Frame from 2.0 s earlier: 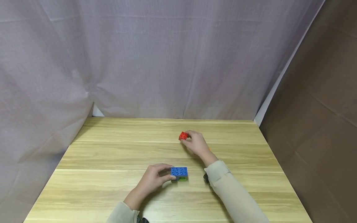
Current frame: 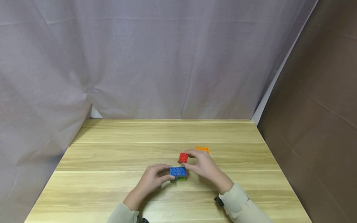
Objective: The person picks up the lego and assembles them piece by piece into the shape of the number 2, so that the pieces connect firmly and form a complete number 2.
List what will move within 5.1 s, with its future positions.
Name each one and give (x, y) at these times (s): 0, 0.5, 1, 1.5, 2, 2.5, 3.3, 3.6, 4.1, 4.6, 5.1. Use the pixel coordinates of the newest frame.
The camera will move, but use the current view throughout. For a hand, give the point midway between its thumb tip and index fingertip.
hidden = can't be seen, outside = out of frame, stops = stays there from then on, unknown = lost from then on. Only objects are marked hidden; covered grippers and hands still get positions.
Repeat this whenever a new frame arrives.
red square lego brick: (184, 158) (184, 166) stops
right hand: (188, 159) (188, 167) stops

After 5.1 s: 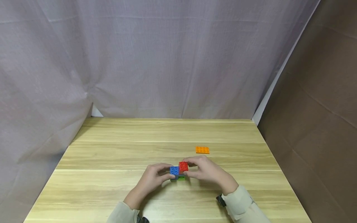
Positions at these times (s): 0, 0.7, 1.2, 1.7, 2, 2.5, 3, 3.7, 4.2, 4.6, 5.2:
right hand: (188, 168) (187, 168) (188, 167) (188, 167) (188, 167) (188, 167) (188, 168) (187, 169) (187, 169) (189, 168) (197, 153)

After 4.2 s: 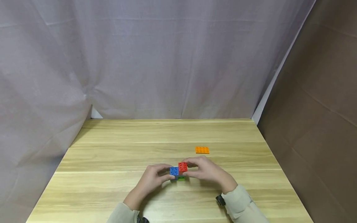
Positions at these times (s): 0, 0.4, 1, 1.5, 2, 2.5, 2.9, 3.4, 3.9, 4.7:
flat orange lego plate: (202, 150) (202, 150) (202, 150) (202, 150) (202, 150) (201, 150) (201, 150) (200, 149) (195, 148) (183, 153)
right hand: (187, 170) (188, 168) (197, 153) (203, 147) (204, 149) (206, 149) (207, 150) (205, 149) (200, 148) (188, 154)

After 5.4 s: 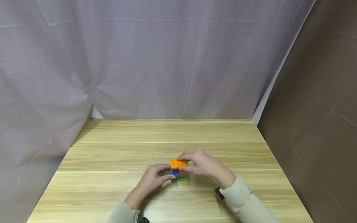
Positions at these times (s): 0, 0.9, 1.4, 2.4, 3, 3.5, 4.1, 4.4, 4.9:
right hand: (184, 165) (186, 167) (185, 167) (184, 167) (184, 167) (185, 167) (185, 167) (186, 166) (191, 166)

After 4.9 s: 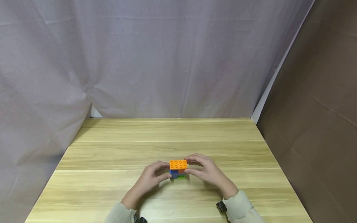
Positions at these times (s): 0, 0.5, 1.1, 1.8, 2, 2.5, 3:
red square lego brick: (182, 171) (182, 171) (182, 166) (179, 148) (179, 148) (178, 149) hidden
flat orange lego plate: (178, 164) (178, 164) (178, 158) (175, 143) (175, 143) (176, 145) hidden
blue and green lego stack: (176, 175) (176, 175) (176, 174) (174, 161) (174, 161) (175, 160) hidden
left hand: (178, 171) (178, 171) (178, 168) (176, 154) stops
right hand: (191, 165) (191, 165) (191, 159) (187, 144) (186, 145) (186, 148) unknown

